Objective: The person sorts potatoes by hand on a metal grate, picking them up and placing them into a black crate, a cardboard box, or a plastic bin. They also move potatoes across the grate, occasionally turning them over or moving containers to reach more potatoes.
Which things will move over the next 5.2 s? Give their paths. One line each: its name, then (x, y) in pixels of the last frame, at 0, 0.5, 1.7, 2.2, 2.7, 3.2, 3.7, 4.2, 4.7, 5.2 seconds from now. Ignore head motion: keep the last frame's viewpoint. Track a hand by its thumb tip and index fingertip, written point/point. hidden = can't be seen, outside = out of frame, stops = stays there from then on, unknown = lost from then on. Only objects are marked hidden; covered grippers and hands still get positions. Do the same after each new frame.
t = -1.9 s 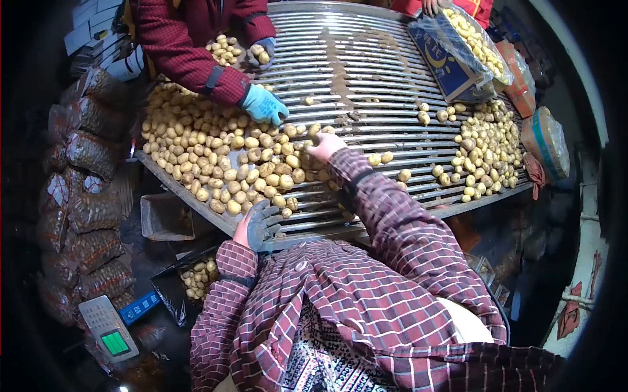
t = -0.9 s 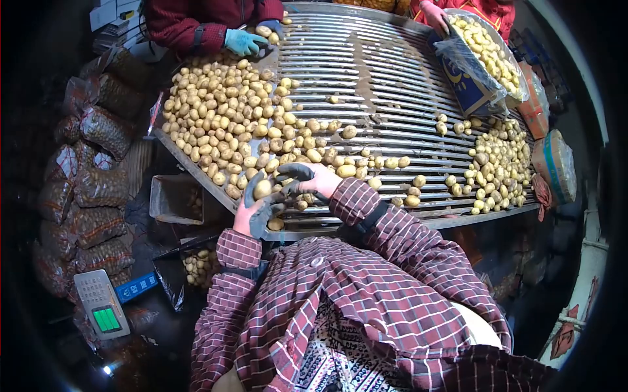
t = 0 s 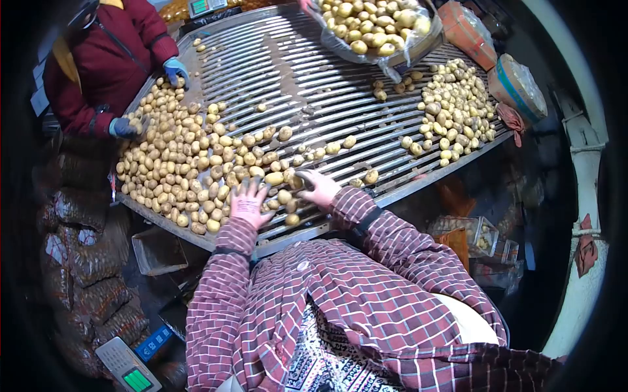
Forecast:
greenish yellow potato: hidden hidden (311, 148) (291, 177) (276, 184) (158, 249) hidden hidden hidden hidden
round yellow potato: hidden hidden (244, 165) (244, 165) (244, 165) (244, 165) (236, 171) (225, 179) (154, 234) hidden
left hand: (270, 214)/(266, 187) (267, 189)/(271, 178) (215, 250)/(207, 244) (263, 199)/(265, 188) (258, 213)/(258, 198) (165, 237)/(155, 240) (247, 171)/(249, 159) (220, 186)/(226, 169) (152, 236)/(159, 220) (215, 218)/(220, 207)
right hand: (301, 194)/(299, 172) (340, 151)/(348, 134) (321, 151)/(311, 137) (300, 164)/(297, 159) (270, 195)/(275, 171) (285, 205)/(283, 197) (312, 209)/(308, 202) (324, 193)/(321, 196) (326, 193)/(324, 198) (322, 115)/(322, 102)

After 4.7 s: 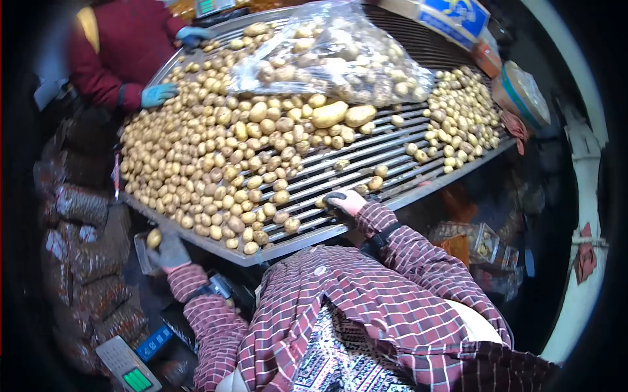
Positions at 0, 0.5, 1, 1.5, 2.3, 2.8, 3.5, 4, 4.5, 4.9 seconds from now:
long smooth yellow potato: (330, 115) (327, 115) (339, 174) (416, 195) (449, 196) (484, 259) (547, 265) hidden hidden hidden
large oblong yellow potato: (360, 116) (360, 116) (360, 116) (363, 114) (430, 179) (481, 245) (542, 260) hidden hidden hidden
left hand: (151, 240)/(159, 224) (216, 224)/(221, 213) (308, 184)/(306, 176) (358, 127)/(348, 107) (415, 184)/(414, 170) (431, 198)/(442, 178) (417, 194)/(426, 176) (436, 201)/(439, 179) (339, 178)/(336, 168) (304, 200)/(299, 190)
right hand: (329, 201)/(327, 206) (327, 121)/(327, 108) (339, 189)/(336, 166) (417, 194)/(407, 187) (461, 200)/(444, 176) (485, 265)/(485, 253) (531, 276)/(529, 271) (468, 227)/(463, 223) (508, 158)/(500, 152) (428, 132)/(419, 130)

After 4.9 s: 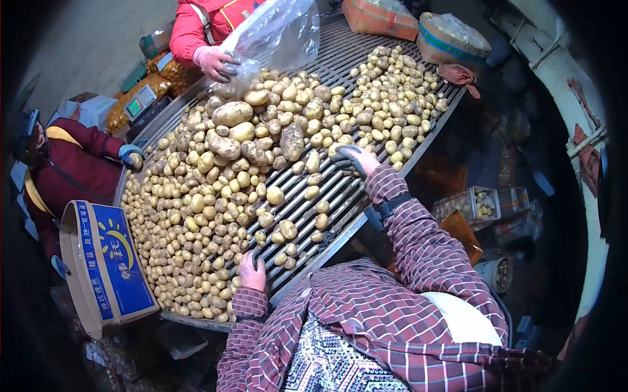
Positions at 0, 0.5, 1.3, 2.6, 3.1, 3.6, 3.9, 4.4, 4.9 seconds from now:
long muddy potato: (291, 142) (291, 142) (295, 230) (273, 253) (71, 265) hidden hidden hidden hidden
large knobbly muddy potato: (225, 147) (225, 147) (225, 147) (292, 229) (85, 249) hidden hidden hidden hidden
oblong dirt-speckled potato: hidden hidden hidden (265, 175) (294, 213) (99, 196) hidden hidden hidden
very large mud-patched potato: (233, 114) (233, 114) (233, 114) (233, 114) (233, 114) (233, 114) (233, 114) (226, 118) (236, 201)
left hand: (261, 258)/(254, 252) (261, 260)/(256, 254) (285, 226)/(293, 220) (259, 238)/(265, 230) (83, 257)/(74, 268) (131, 246)/(109, 239) (131, 244)/(109, 238) (149, 240)/(129, 238) (219, 205)/(214, 195)
right hand: (343, 149)/(337, 149) (256, 154)/(257, 138) (298, 152)/(287, 144) (271, 163)/(257, 171) (290, 197)/(285, 207) (132, 198)/(128, 191) (217, 143)/(217, 136) (230, 125)/(233, 109) (238, 185)/(230, 203)

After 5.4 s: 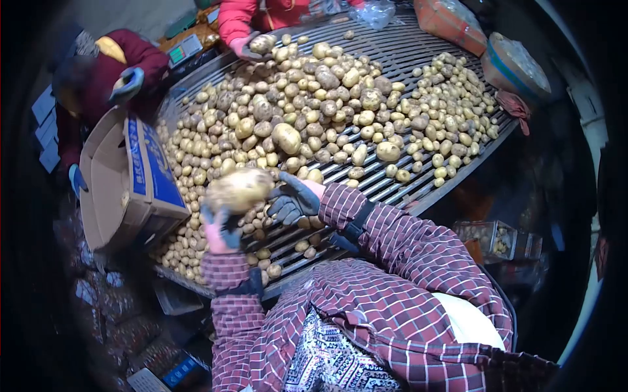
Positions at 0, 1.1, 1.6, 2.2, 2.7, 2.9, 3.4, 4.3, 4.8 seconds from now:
large oval yellow potato: (286, 138) (275, 172) (294, 194) (283, 221) stops
mud-spotted yellow potato: (371, 98) (371, 98) (369, 95) (299, 141) (122, 164) hidden hidden hidden hidden
round dark muddy potato: (384, 85) (384, 85) (384, 85) (384, 85) (384, 85) (384, 85) (378, 81) (326, 130) (361, 171)
left hand: (221, 206)/(207, 190) (292, 178)/(276, 164) (311, 201)/(290, 188) (298, 227)/(280, 216) (300, 230)/(277, 218) (301, 226)/(272, 218) (301, 222)/(271, 217) (299, 229)/(275, 217) (300, 232)/(278, 213)
right hand: (282, 175)/(267, 197) (342, 108)/(337, 110) (363, 104)/(373, 87) (309, 125)/(293, 130) (253, 153)/(249, 157) (346, 121)/(343, 120) (375, 83)/(378, 74) (332, 151)/(331, 102) (364, 185)/(364, 158)

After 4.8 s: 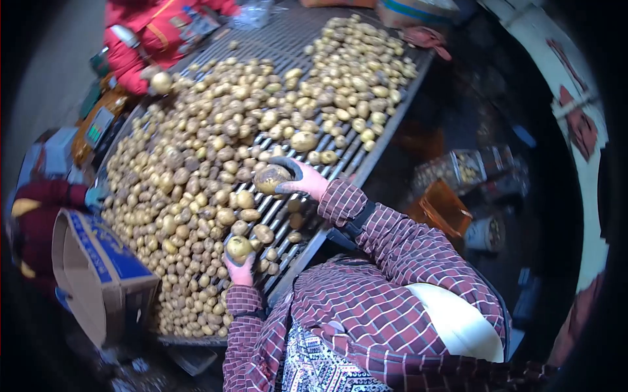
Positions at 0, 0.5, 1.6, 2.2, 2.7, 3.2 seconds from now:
large oval yellow potato: (238, 249) (236, 237) (457, 164) (491, 175) hidden hidden
round dark muddy potato: (272, 178) (390, 178) hidden hidden hidden hidden
left hand: (253, 255)/(228, 246) (253, 243)/(232, 236) (457, 173)/(449, 158) (371, 170)/(363, 158) (371, 184)/(363, 170) (268, 260)/(256, 253)
right hand: (279, 191)/(272, 164) (404, 174)/(388, 169) (471, 163)/(456, 155) (497, 179)/(490, 171) (445, 167)/(438, 165) (336, 133)/(332, 126)

